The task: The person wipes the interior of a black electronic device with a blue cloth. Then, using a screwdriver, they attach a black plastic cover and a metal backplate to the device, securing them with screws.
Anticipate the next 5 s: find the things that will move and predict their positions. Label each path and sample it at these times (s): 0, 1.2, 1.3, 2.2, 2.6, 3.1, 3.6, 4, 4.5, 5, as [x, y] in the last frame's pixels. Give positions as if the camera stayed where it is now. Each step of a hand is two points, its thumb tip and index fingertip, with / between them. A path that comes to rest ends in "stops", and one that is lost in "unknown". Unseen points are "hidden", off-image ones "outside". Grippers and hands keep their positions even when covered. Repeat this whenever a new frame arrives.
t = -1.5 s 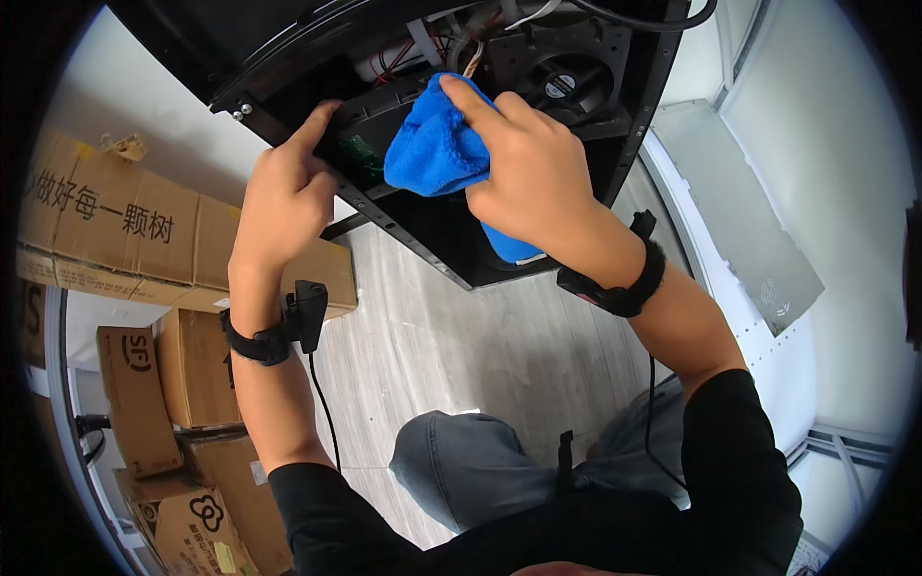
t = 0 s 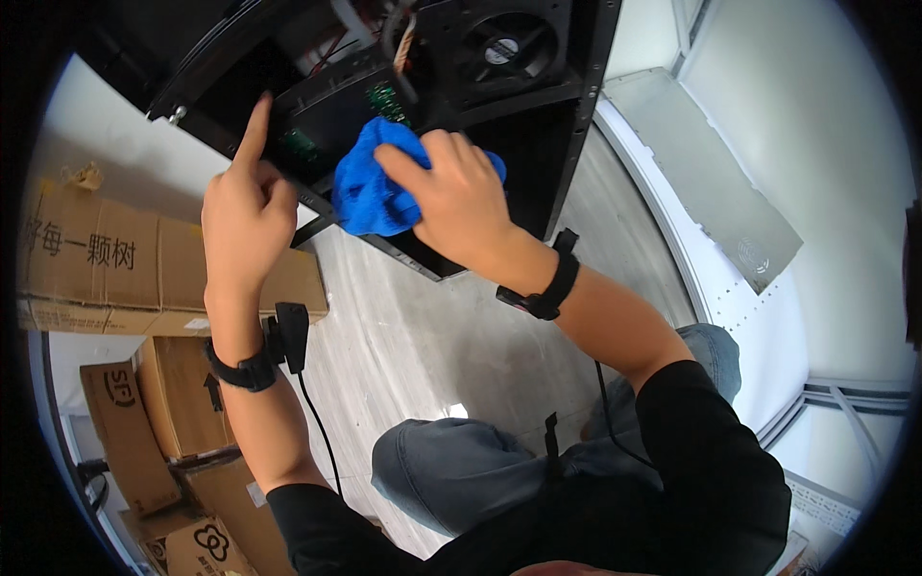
blue microfiber cleaning cloth: [382, 180] [320, 224] [326, 226] [428, 281] [452, 281] [472, 275] [496, 257] [488, 220] [483, 243] [493, 240]
left hand: [270, 190]/[267, 96] [258, 212]/[265, 189] [271, 207]/[284, 189] [400, 270]/[398, 267] [413, 283]/[416, 270] [422, 289]/[417, 269] [445, 285]/[449, 265] [464, 238]/[482, 219] [434, 217]/[460, 210] [416, 213]/[449, 210]
right hand: [420, 183]/[386, 157] [351, 216]/[307, 200] [347, 212]/[314, 207] [435, 273]/[416, 275] [451, 281]/[437, 282] [468, 276]/[456, 276] [512, 259]/[486, 241] [532, 226]/[470, 204] [495, 242]/[466, 236] [502, 241]/[474, 242]

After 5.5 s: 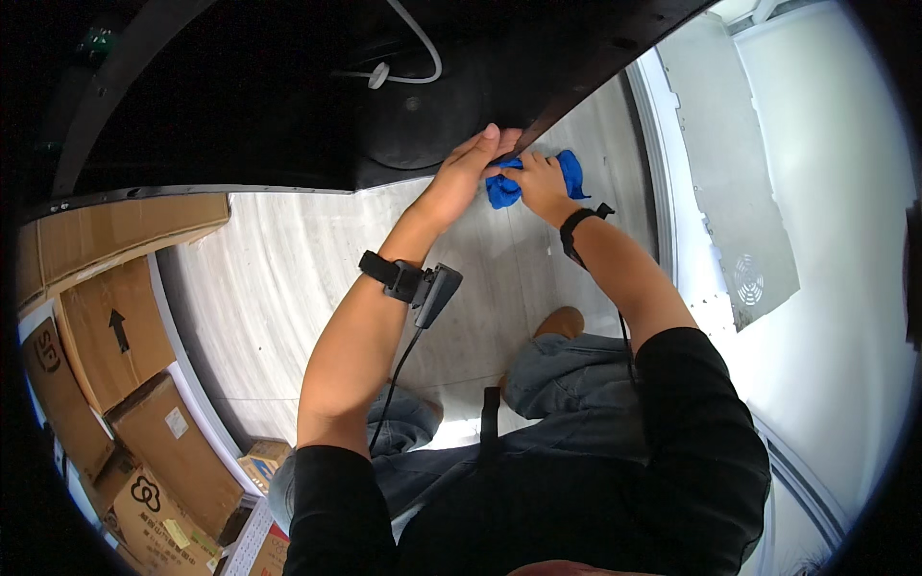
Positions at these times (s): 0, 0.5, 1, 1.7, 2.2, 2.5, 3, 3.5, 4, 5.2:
blue microfiber cleaning cloth: [521, 179] [443, 163] [435, 162] [402, 135] [428, 184] [460, 171] [465, 138] [404, 155] [428, 197] [436, 188]
left hand: [493, 122]/[517, 133] [420, 183]/[415, 170] [412, 222]/[390, 189] [415, 229]/[395, 199] [408, 229]/[396, 203] [405, 233]/[397, 205] [415, 237]/[400, 208] [410, 241]/[403, 210] [405, 248]/[402, 214] [405, 252]/[403, 230]
right hand: [522, 179]/[501, 171] [442, 182]/[453, 141] [446, 184]/[428, 162] [397, 139]/[399, 131] [438, 209]/[427, 173] [457, 187]/[466, 164] [460, 144]/[472, 107] [395, 154]/[397, 111] [433, 191]/[414, 171] [457, 204]/[436, 172]

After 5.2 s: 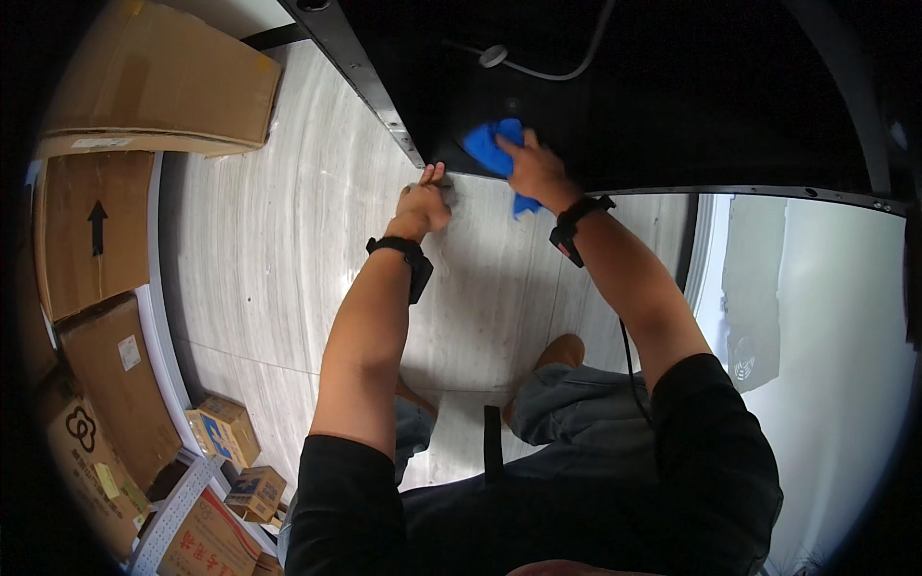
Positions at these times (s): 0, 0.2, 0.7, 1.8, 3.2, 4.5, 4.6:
blue microfiber cleaning cloth: [498, 151] [501, 163] [456, 150] [471, 112] [491, 183] [533, 152] [531, 148]
left hand: [440, 206]/[441, 182] [446, 210]/[447, 194] [445, 213]/[446, 192] [455, 215]/[447, 199] [459, 209]/[455, 206] [469, 224]/[479, 182] [468, 225]/[481, 182]
right hand: [515, 176]/[503, 136] [515, 186]/[499, 153] [465, 179]/[441, 152] [462, 109]/[467, 74] [491, 211]/[486, 178] [518, 151]/[552, 127] [520, 146]/[554, 121]

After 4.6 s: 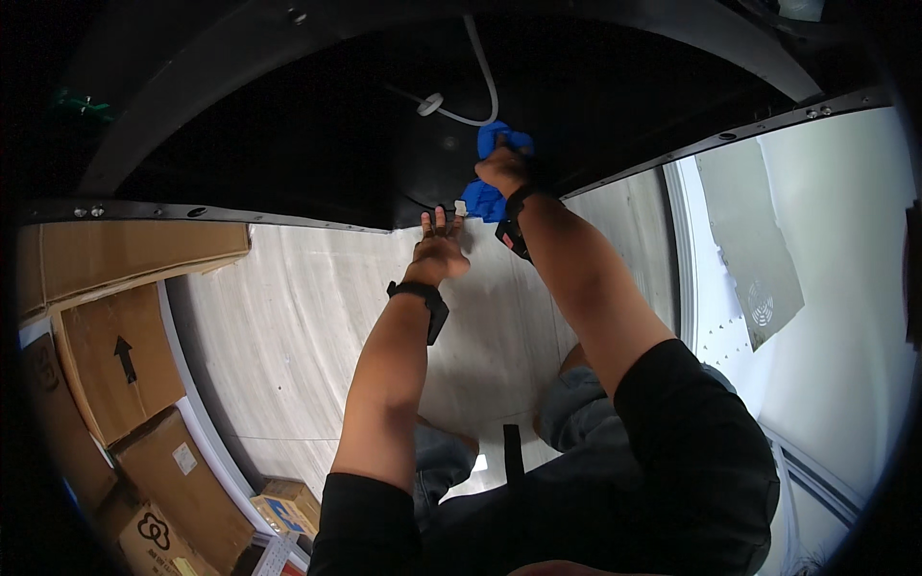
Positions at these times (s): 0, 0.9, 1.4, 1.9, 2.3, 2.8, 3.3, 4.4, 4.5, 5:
blue microfiber cleaning cloth: [493, 166] [488, 130] [488, 136] [477, 208] [426, 222] [446, 214] [414, 170] [488, 174] [485, 197] [414, 225]
left hand: [457, 260]/[457, 216] [450, 260]/[457, 217] [449, 259]/[457, 216] [438, 252]/[441, 221] [434, 248]/[426, 230] [435, 255]/[430, 228] [442, 255]/[435, 231] [433, 255]/[434, 230] [430, 254]/[429, 224] [395, 265]/[398, 254]
right hand: [481, 168]/[506, 132] [475, 123]/[491, 99] [478, 143]/[494, 107] [472, 217]/[482, 170] [413, 219]/[406, 179] [456, 229]/[449, 200] [415, 173]/[409, 156] [487, 184]/[501, 144] [480, 206]/[492, 164] [412, 239]/[398, 207]

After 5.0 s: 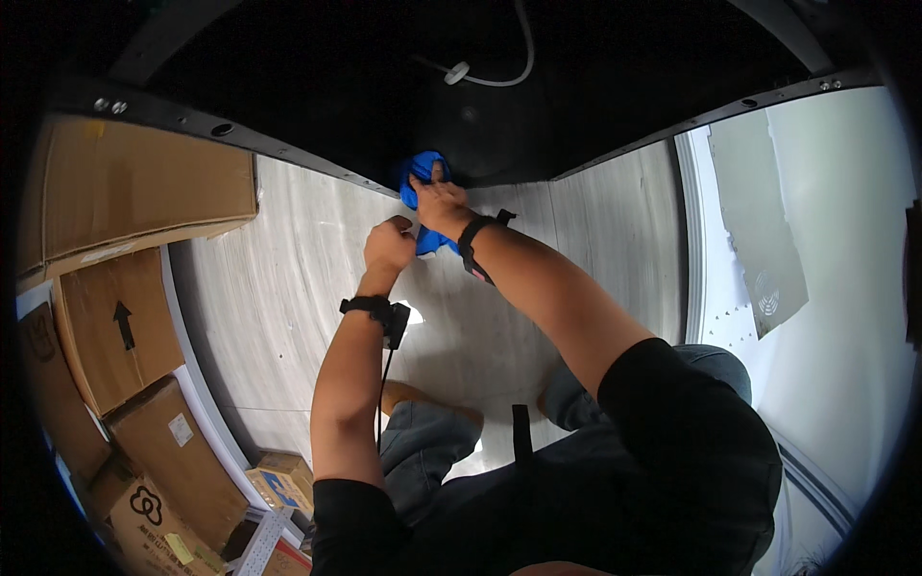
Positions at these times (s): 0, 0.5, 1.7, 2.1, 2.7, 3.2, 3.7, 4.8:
blue microfiber cleaning cloth: [426, 192] [513, 188] [476, 204] [491, 202] [447, 167] [437, 186] [502, 185] [479, 172]
left hand: [405, 231]/[409, 221] [433, 215]/[420, 184] [420, 211]/[420, 190] [419, 209]/[421, 190] [411, 229]/[416, 200] [410, 232]/[415, 210] [420, 223]/[417, 187] [312, 129]/[327, 96]
right hand: [423, 205]/[411, 173] [513, 204]/[515, 169] [474, 219]/[483, 179] [483, 202]/[514, 173] [465, 191]/[446, 159] [446, 203]/[425, 198] [521, 202]/[493, 192] [495, 204]/[491, 163]

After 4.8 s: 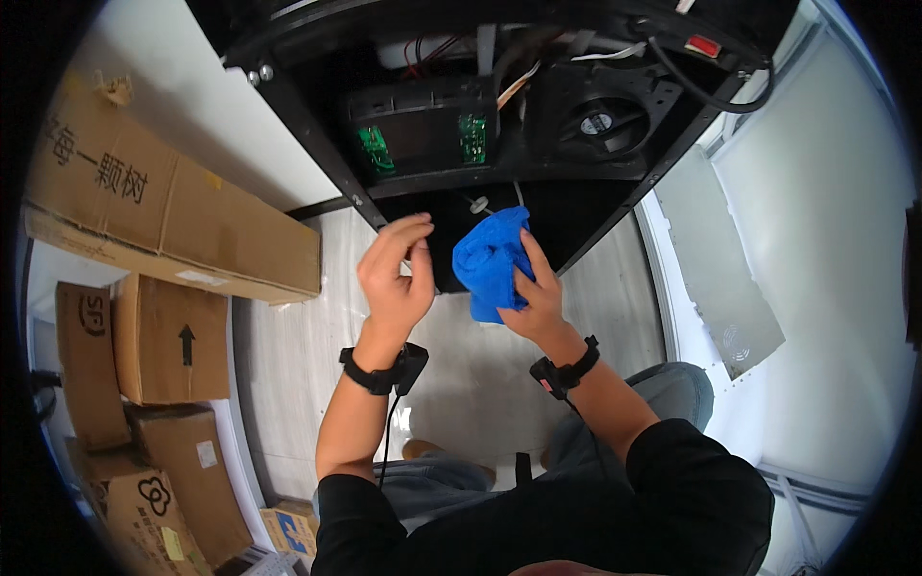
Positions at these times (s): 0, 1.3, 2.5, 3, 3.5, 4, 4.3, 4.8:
blue microfiber cleaning cloth: [493, 262] [849, 304] hidden hidden hidden hidden hidden hidden
left hand: [421, 239]/[431, 225] [803, 428]/[791, 279] unknown
right hand: [502, 287]/[500, 263] [799, 461]/[889, 258] unknown

